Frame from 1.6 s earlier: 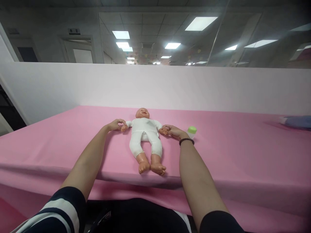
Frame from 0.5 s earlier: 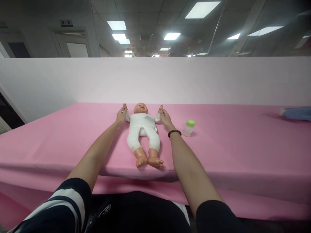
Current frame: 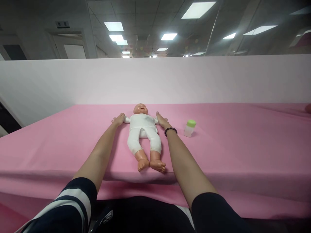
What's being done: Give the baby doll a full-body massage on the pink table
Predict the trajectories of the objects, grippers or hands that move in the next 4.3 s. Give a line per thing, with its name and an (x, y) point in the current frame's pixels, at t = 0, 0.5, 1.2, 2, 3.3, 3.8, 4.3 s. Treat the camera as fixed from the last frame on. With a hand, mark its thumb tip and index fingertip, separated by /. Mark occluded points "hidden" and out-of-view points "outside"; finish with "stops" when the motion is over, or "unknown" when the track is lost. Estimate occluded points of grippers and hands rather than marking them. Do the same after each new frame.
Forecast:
left hand: (125, 115)/(124, 116) (124, 111)/(120, 108) (120, 130)/(125, 126) (125, 110)/(127, 110) (123, 120)/(123, 113) (123, 129)/(127, 125) (127, 114)/(124, 108)
right hand: (156, 112)/(156, 115) (160, 109)/(164, 107) (162, 133)/(157, 128) (159, 111)/(161, 111) (160, 120)/(159, 115) (161, 132)/(157, 125) (158, 115)/(159, 111)

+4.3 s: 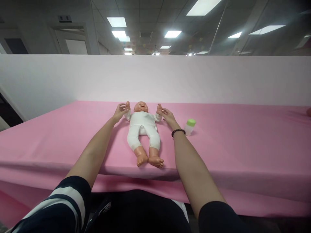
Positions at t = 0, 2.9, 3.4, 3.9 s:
left hand: (128, 111)/(125, 105) (111, 115)/(111, 116) stops

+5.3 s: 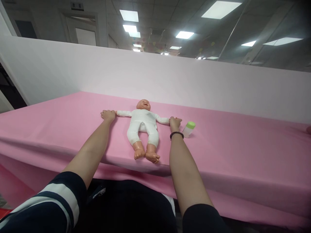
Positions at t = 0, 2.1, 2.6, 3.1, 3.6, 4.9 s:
left hand: (114, 110)/(113, 112) (138, 147)/(142, 138) (137, 129)/(144, 124) (139, 131)/(143, 123) (143, 137)/(146, 132) (139, 133)/(141, 125)
right hand: (170, 119)/(176, 118) (169, 118)/(177, 116) (162, 107)/(161, 103) (153, 110)/(149, 107) (165, 104)/(165, 101) (158, 105)/(158, 103)

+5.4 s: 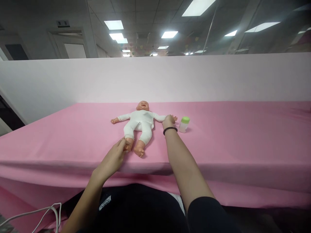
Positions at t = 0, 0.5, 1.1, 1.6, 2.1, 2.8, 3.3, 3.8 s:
left hand: (127, 148)/(133, 147) (125, 128)/(130, 125) (130, 125)/(135, 123) (125, 138)/(128, 135) (122, 146)/(128, 142) (132, 127)/(140, 123) (125, 141)/(131, 137) (123, 147)/(129, 142)
right hand: (162, 106)/(165, 104) (156, 108)/(160, 102) (148, 116)/(144, 109) (160, 109)/(163, 105) (162, 105)/(165, 104) (147, 116)/(143, 110) (159, 108)/(164, 105) (165, 107)/(167, 106)

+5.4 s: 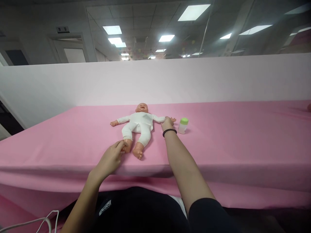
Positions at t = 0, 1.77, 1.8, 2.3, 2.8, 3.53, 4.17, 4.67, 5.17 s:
left hand: (121, 152)/(129, 148) (122, 151)/(127, 150) (122, 151)/(127, 150) (126, 132)/(133, 128) (126, 130)/(134, 126) (120, 151)/(128, 147) (129, 127)/(137, 125) (125, 139)/(132, 137) (127, 152)/(132, 150)

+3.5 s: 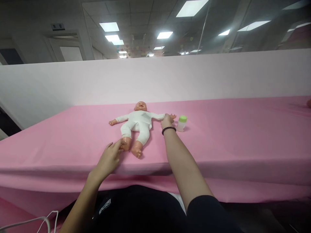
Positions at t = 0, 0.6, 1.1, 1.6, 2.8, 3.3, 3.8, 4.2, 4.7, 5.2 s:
left hand: (119, 150)/(127, 146) (127, 126)/(135, 123) (123, 138)/(131, 135) (125, 151)/(130, 149) (119, 122)/(115, 124) (120, 118)/(115, 118) (120, 115)/(115, 111) (129, 119)/(131, 116) (128, 118)/(127, 114) (113, 119)/(107, 118)
right hand: (166, 113)/(168, 112) (146, 114)/(144, 108) (154, 107)/(158, 104) unknown

